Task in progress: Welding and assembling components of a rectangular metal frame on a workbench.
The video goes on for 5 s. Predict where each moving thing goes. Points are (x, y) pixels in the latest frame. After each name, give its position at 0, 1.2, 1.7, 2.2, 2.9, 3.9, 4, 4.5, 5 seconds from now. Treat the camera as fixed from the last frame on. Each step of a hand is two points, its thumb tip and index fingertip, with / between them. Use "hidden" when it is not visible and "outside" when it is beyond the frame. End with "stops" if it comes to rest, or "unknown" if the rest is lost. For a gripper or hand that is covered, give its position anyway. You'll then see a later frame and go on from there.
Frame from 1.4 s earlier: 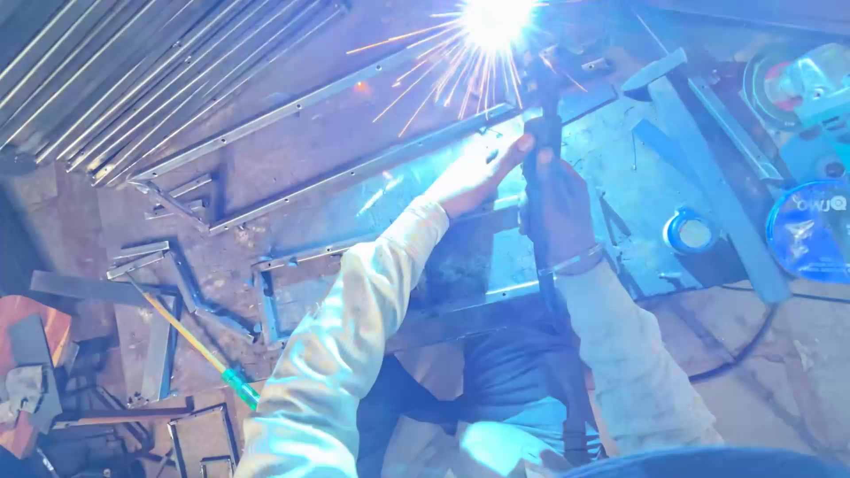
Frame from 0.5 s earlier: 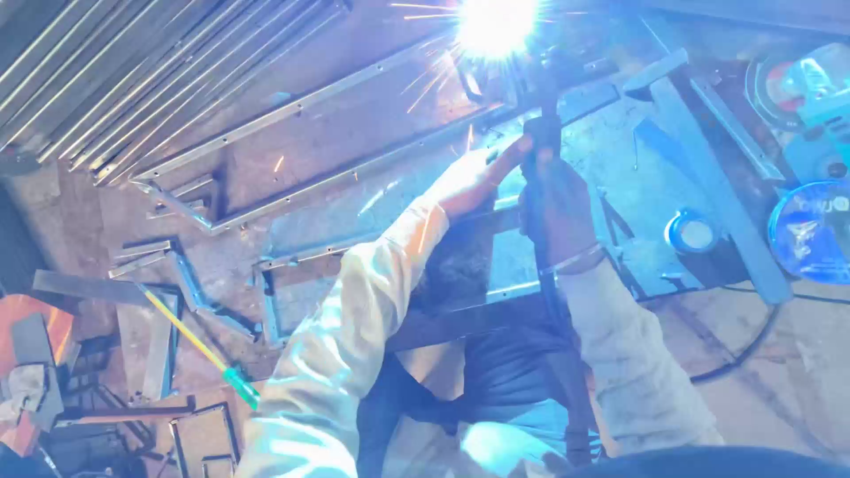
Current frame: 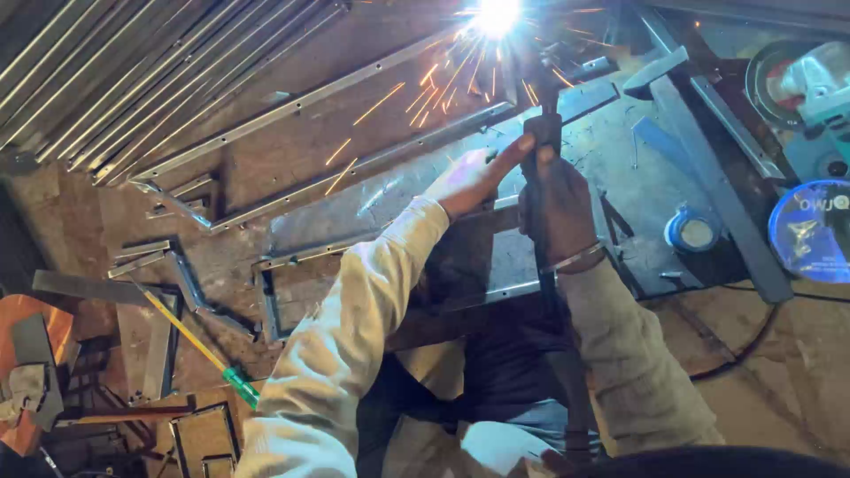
MIG welding torch: (543, 126) (544, 127) (580, 138) (567, 166) stops
left hand: (525, 145)/(507, 171) (524, 148)/(489, 190) (524, 161)/(505, 170) (556, 184)/(507, 192) (554, 184)/(503, 195) (553, 187)/(502, 197) stops
right hand: (542, 156)/(526, 180) (549, 153)/(526, 176) (585, 184)/(563, 190) (571, 190)/(546, 209) (570, 190)/(542, 205) (571, 190)/(543, 215) stops

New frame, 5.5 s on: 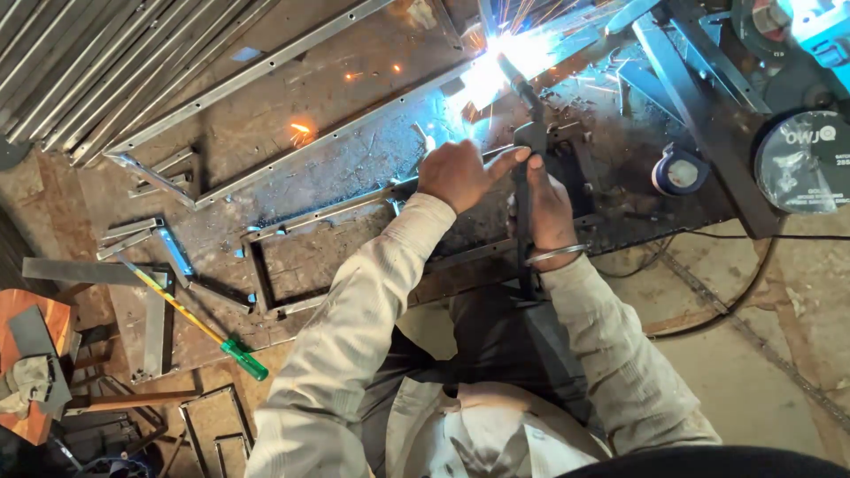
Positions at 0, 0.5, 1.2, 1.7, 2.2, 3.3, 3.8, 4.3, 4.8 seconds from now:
MIG welding torch: (533, 135) (544, 133) (507, 135) (156, 242) (152, 238) (150, 240) (148, 235) (155, 236) (161, 234)
left hand: (524, 156)/(471, 175) (531, 158)/(473, 174) (389, 217)/(402, 178) (154, 312)/(152, 262) (155, 314)/(168, 249) (154, 312)/(159, 249) (145, 312)/(150, 251) (152, 309)/(155, 251) (158, 308)/(167, 249)
right hand: (542, 157)/(513, 182) (548, 155)/(523, 179) (521, 139)/(519, 151) (196, 252)/(217, 219) (181, 258)/(210, 223) (179, 260)/(213, 229) (185, 252)/(218, 220) (189, 255)/(220, 218) (195, 253)/(223, 220)

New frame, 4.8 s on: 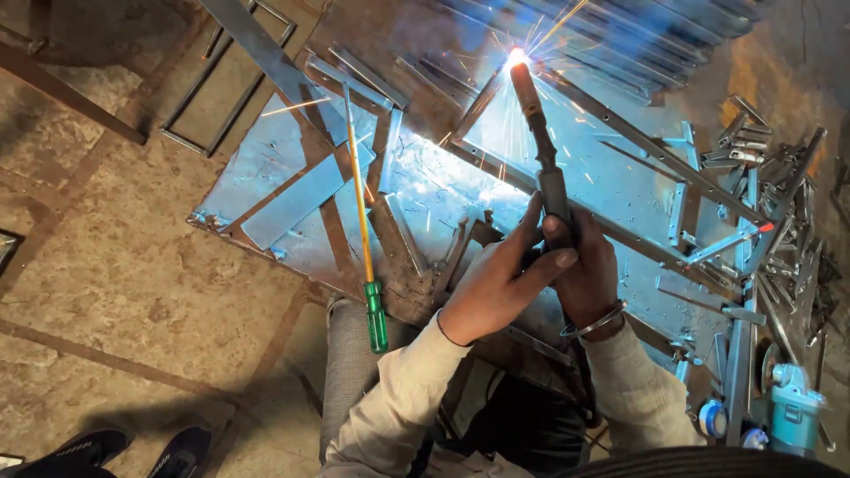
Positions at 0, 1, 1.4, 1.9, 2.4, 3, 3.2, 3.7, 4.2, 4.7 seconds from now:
MIG welding torch: (551, 179) (497, 224) (496, 227) (493, 226) (490, 225) (489, 226) (491, 225) (587, 275) (611, 351) (586, 341)
left hand: (565, 257)/(537, 189) (510, 245)/(481, 261) (509, 248)/(478, 262) (509, 246)/(476, 261) (508, 246)/(473, 262) (508, 245)/(472, 262) (510, 244)/(474, 260) (537, 268)/(511, 252) (584, 134)/(568, 106) (563, 104)/(569, 69)
right hand: (548, 219)/(551, 211) (506, 258)/(516, 245) (505, 263)/(514, 251) (505, 262)/(514, 251) (500, 261)/(511, 251) (499, 262)/(508, 247) (501, 262)/(511, 252) (588, 295)/(580, 295) (611, 382)/(598, 389) (584, 368)/(573, 372)

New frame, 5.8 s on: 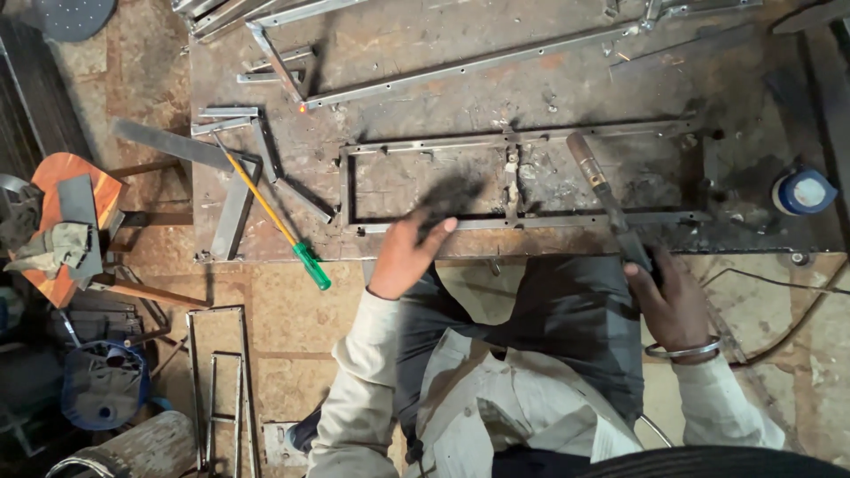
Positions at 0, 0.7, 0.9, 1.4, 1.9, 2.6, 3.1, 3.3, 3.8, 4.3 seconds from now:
MIG welding torch: (627, 239) (616, 242) (643, 234) (615, 230) (623, 245) (593, 245) (588, 250) (588, 250) (593, 245) (602, 241)
left hand: (451, 223)/(437, 211) (393, 49)/(433, 41) (404, 120)/(420, 115) (476, 241)/(466, 215) (482, 239)/(475, 216) (484, 235)/(479, 215) (482, 236)/(478, 214) (482, 235)/(478, 213) (434, 100)/(410, 69) (429, 10)/outside
right hand: (628, 266)/(643, 250) (613, 268)/(629, 247) (634, 263)/(639, 260) (611, 255)/(621, 243) (624, 272)/(638, 256) (596, 272)/(614, 251) (591, 275)/(609, 254) (591, 274)/(608, 253) (596, 271)/(610, 251) (601, 265)/(613, 246)

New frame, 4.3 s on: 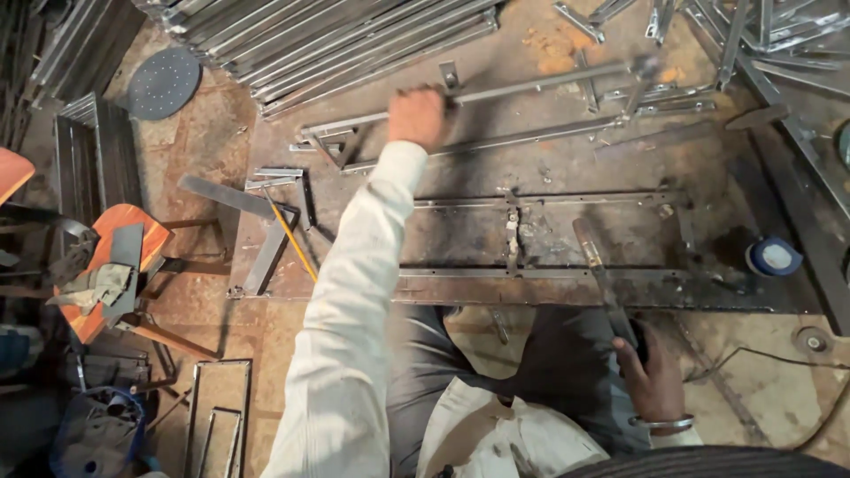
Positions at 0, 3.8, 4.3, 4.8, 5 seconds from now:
MIG welding torch: (616, 316) (633, 360) outside outside outside
left hand: (455, 112)/(437, 102) (82, 343)/(85, 324) unknown
right hand: (616, 341)/(629, 322) (648, 382)/(669, 369) outside outside outside

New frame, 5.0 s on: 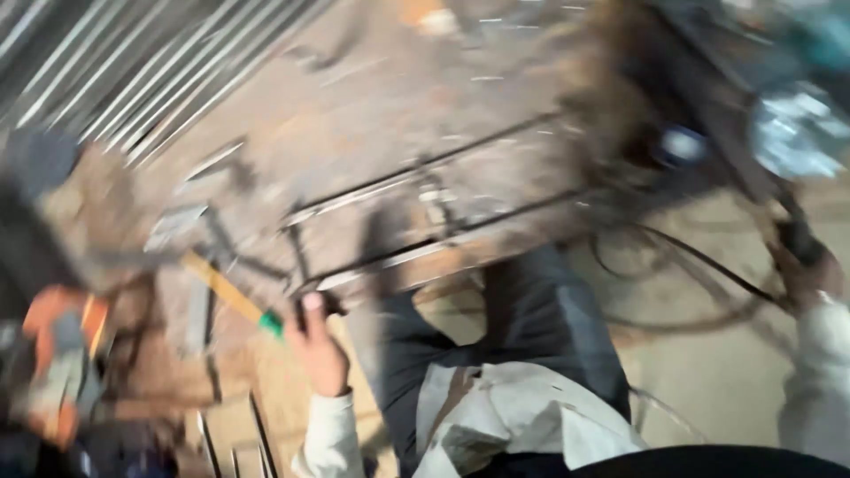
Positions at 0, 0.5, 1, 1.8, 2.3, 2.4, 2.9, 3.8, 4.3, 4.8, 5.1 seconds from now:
MIG welding torch: (794, 232) hidden hidden (754, 330) stops
long square steel tube: hidden hidden hidden outside (538, 68) (542, 82) (488, 146) (613, 51) (605, 56) (627, 86) (531, 144)
long square steel tube: hidden hidden hidden (681, 90) (681, 90) (681, 90) (681, 90) (623, 54) (616, 64) (628, 98) (513, 183)
left hand: (312, 308)/(313, 292) (278, 320)/(275, 314) (301, 310)/(262, 302) (264, 310)/(233, 298) (270, 291)/(236, 279) (267, 288)/(232, 278) (261, 304)/(232, 294) (268, 299)/(235, 289) (263, 296)/(232, 287) (275, 290)/(242, 278) (310, 296)/(283, 278)
right hand: (772, 247)/(787, 250) (627, 280)/(636, 255) (250, 192)/(246, 130) (578, 44)/(595, 41) (492, 179)/(487, 187) (492, 190)/(489, 200) (445, 264)/(442, 264) (677, 141)/(679, 142) (679, 140)/(692, 128) (633, 146)/(644, 156) (504, 251)/(501, 246)

